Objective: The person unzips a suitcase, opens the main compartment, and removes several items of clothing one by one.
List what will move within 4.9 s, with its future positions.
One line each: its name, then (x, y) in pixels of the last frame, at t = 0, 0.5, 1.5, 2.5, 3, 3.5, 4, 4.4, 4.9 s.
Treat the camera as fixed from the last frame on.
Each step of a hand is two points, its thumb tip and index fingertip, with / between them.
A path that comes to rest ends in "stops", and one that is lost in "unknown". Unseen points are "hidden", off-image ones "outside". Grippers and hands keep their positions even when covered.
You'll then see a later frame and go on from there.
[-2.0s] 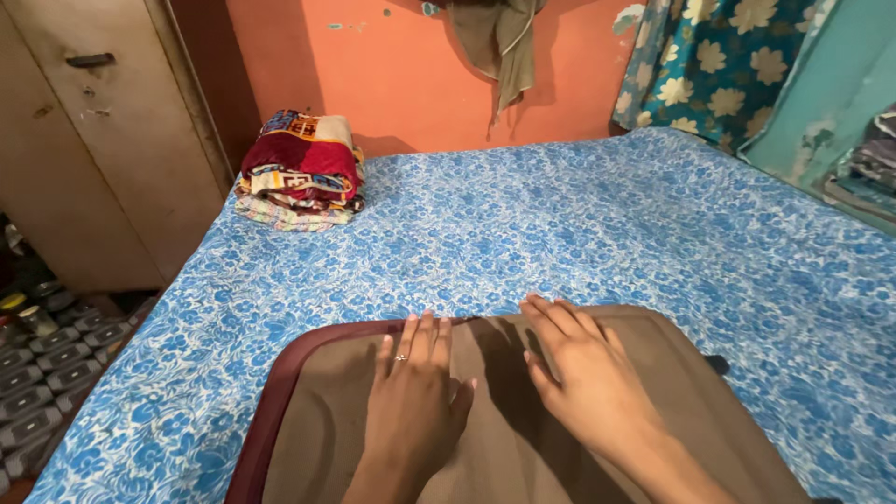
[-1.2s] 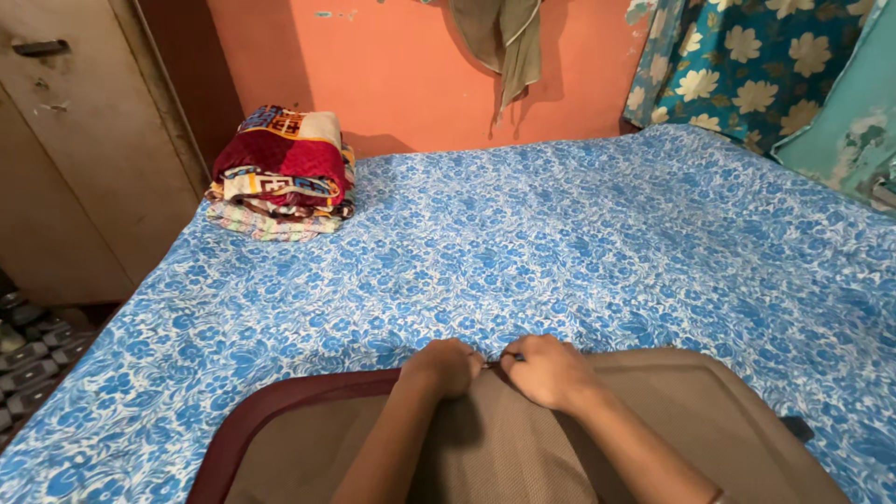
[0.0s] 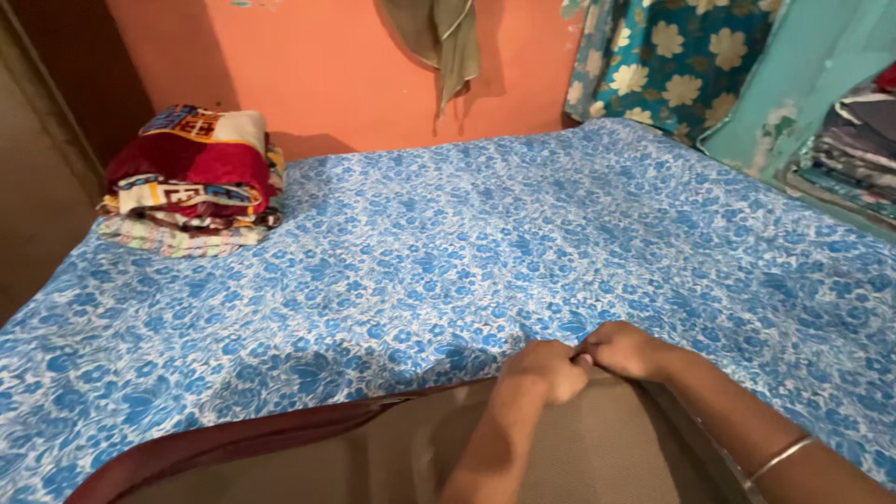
tan and maroon suitcase: (434, 459) (449, 459) (451, 450) (445, 451) (458, 459) outside outside outside outside
left hand: (585, 360)/(565, 370) (615, 357)/(584, 369) (609, 369)/(594, 375) (626, 357)/(625, 357) (646, 372)/(633, 373) (757, 487)/(743, 464) outside outside outside
right hand: (583, 355)/(576, 358) (612, 348)/(596, 350) (616, 367)/(599, 363) (651, 388)/(640, 380) (751, 455)/(706, 425) outside/(770, 496) outside outside outside

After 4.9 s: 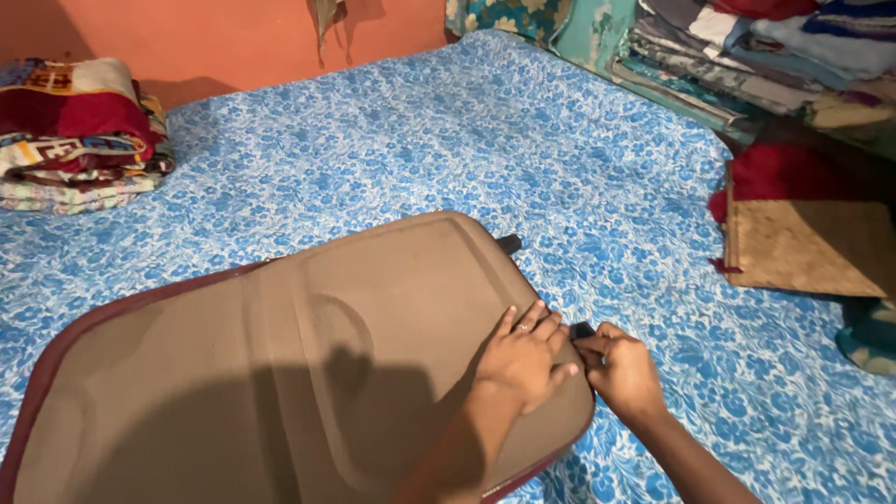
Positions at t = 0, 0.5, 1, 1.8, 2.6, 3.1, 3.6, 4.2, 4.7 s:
tan and maroon suitcase: (301, 378) (288, 419) (276, 442) (262, 502) outside outside outside (211, 484) (235, 436)
left hand: (574, 373)/(564, 325) (589, 420)/(584, 360) (571, 468)/(561, 395) outside/(467, 452) outside outside outside outside outside
right hand: (585, 353)/(576, 342) (605, 435)/(600, 425) (578, 488)/(582, 476) outside outside outside outside outside outside

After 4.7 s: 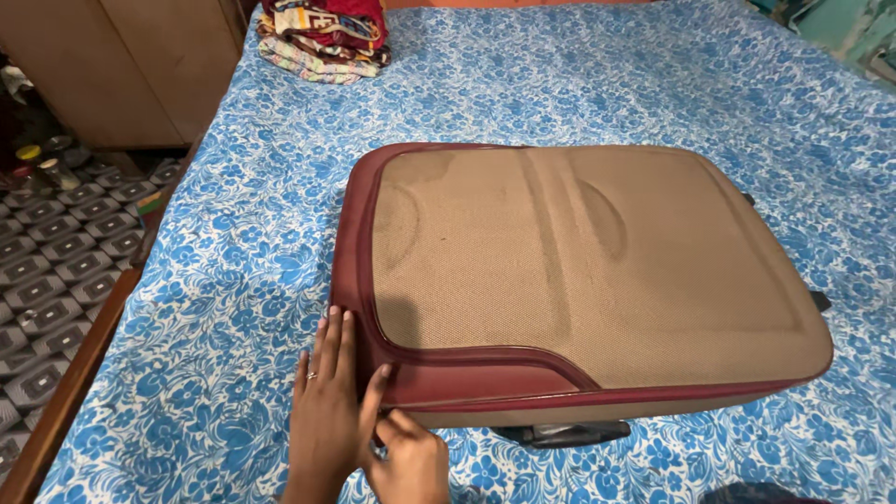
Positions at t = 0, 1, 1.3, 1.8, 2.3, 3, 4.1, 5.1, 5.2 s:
tan and maroon suitcase: (567, 280) (566, 282) (563, 280) (558, 287) (554, 278) (542, 250) (544, 242) (545, 297) (545, 297)
left hand: (381, 370)/(340, 317) (321, 389)/(321, 382) (317, 386)/(313, 380) (300, 338)/(295, 347) (308, 252)/(298, 267) (342, 178)/(334, 187) (425, 148)/(422, 146) (587, 399)/(554, 306) (592, 429)/(561, 321)
right hand: (362, 441)/(376, 436) (334, 422)/(332, 390) (332, 398)/(328, 330) (330, 335)/(349, 259) (347, 272)/(368, 210) (391, 200)/(416, 158) (410, 197)/(426, 160) (575, 372)/(575, 297) (581, 397)/(581, 312)

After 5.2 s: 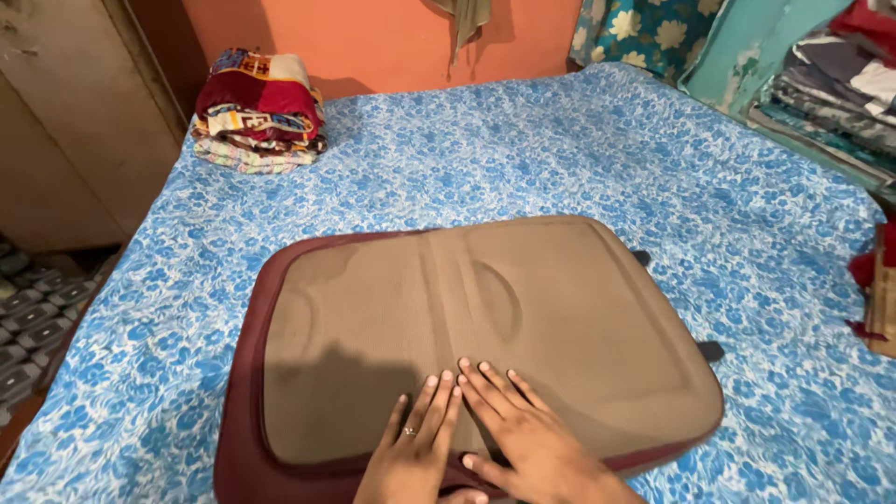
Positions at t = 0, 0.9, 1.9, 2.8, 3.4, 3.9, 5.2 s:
tan and maroon suitcase: (462, 357) (462, 357) (462, 341) (439, 272) (439, 262) (432, 248) (423, 231)
left hand: (489, 492)/(450, 388) outside/(463, 455) (390, 281)/(396, 233) (354, 118)/(376, 91) (333, 86)/(344, 63) (217, 109)/(95, 92) (288, 238)/(285, 237)
right hand: (468, 463)/(465, 377) outside/(485, 439) (495, 258)/(464, 231) (471, 104)/(435, 76) (476, 72)/(464, 49) (628, 48)/outside (581, 213)/(599, 199)

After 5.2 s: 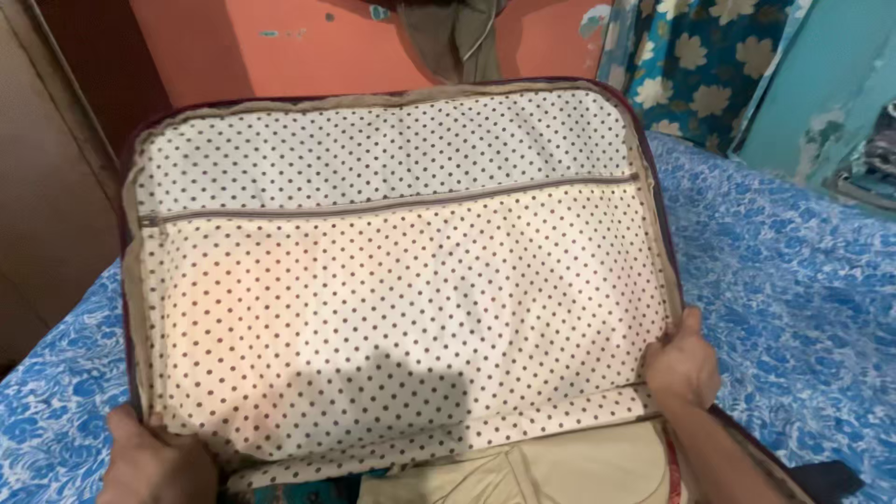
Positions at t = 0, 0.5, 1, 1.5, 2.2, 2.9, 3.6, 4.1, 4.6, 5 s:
tan and maroon suitcase: (413, 350) (425, 396) (438, 446) (437, 476) outside outside outside hidden hidden hidden
left hand: (147, 422)/(141, 422) (166, 414)/(150, 422) (179, 431)/(166, 427) (188, 458)/(166, 467) (223, 491)/(207, 461) outside unknown
right hand: (653, 346)/(680, 324) (641, 345)/(668, 322) (650, 355)/(657, 345) (644, 370)/(656, 370) (622, 409)/(628, 381) outside unknown

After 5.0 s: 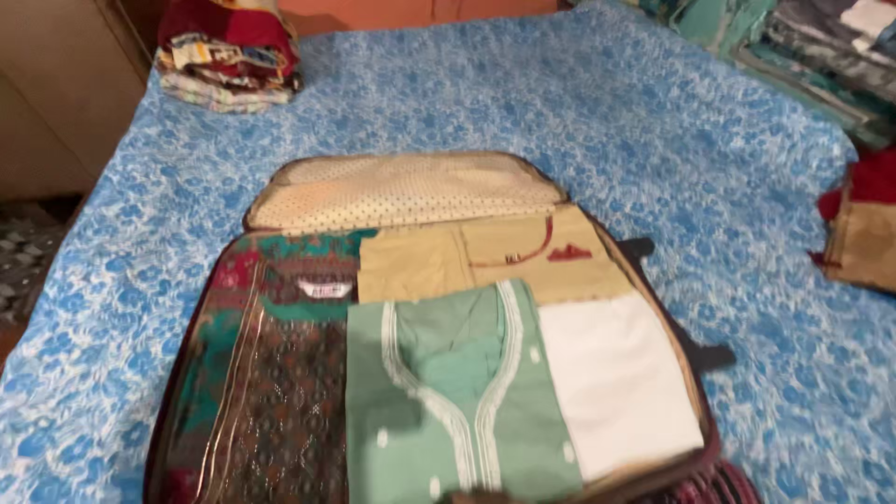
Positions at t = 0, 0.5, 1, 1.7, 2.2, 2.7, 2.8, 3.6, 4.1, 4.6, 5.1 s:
tan and maroon suitcase: (427, 350) (409, 335) (409, 335) (409, 335) (409, 335) (417, 329) (422, 339) (422, 351) stops
mint green embroidered kurta: (456, 395) (456, 395) (456, 395) (456, 395) (456, 395) (456, 395) (456, 395) (456, 395) (456, 395) (454, 428) (445, 415)
left hand: (421, 502)/(412, 474) (426, 461)/(407, 432) (433, 409)/(398, 351) (429, 387)/(394, 328) (450, 449)/(459, 420) (458, 448)/(461, 428) (454, 454)/(467, 423) (436, 368)/(390, 315) (427, 377)/(342, 340) (388, 378)/(357, 379) (373, 356)/(346, 346)
right hand: (454, 503)/(454, 489) (498, 447)/(499, 412) (467, 400)/(476, 340) (461, 379)/(472, 319) (500, 453)/(477, 403) (511, 449)/(484, 413) (515, 449)/(486, 412) (479, 351)/(499, 295) (491, 367)/(538, 315) (517, 371)/(538, 355) (515, 343)/(532, 332)

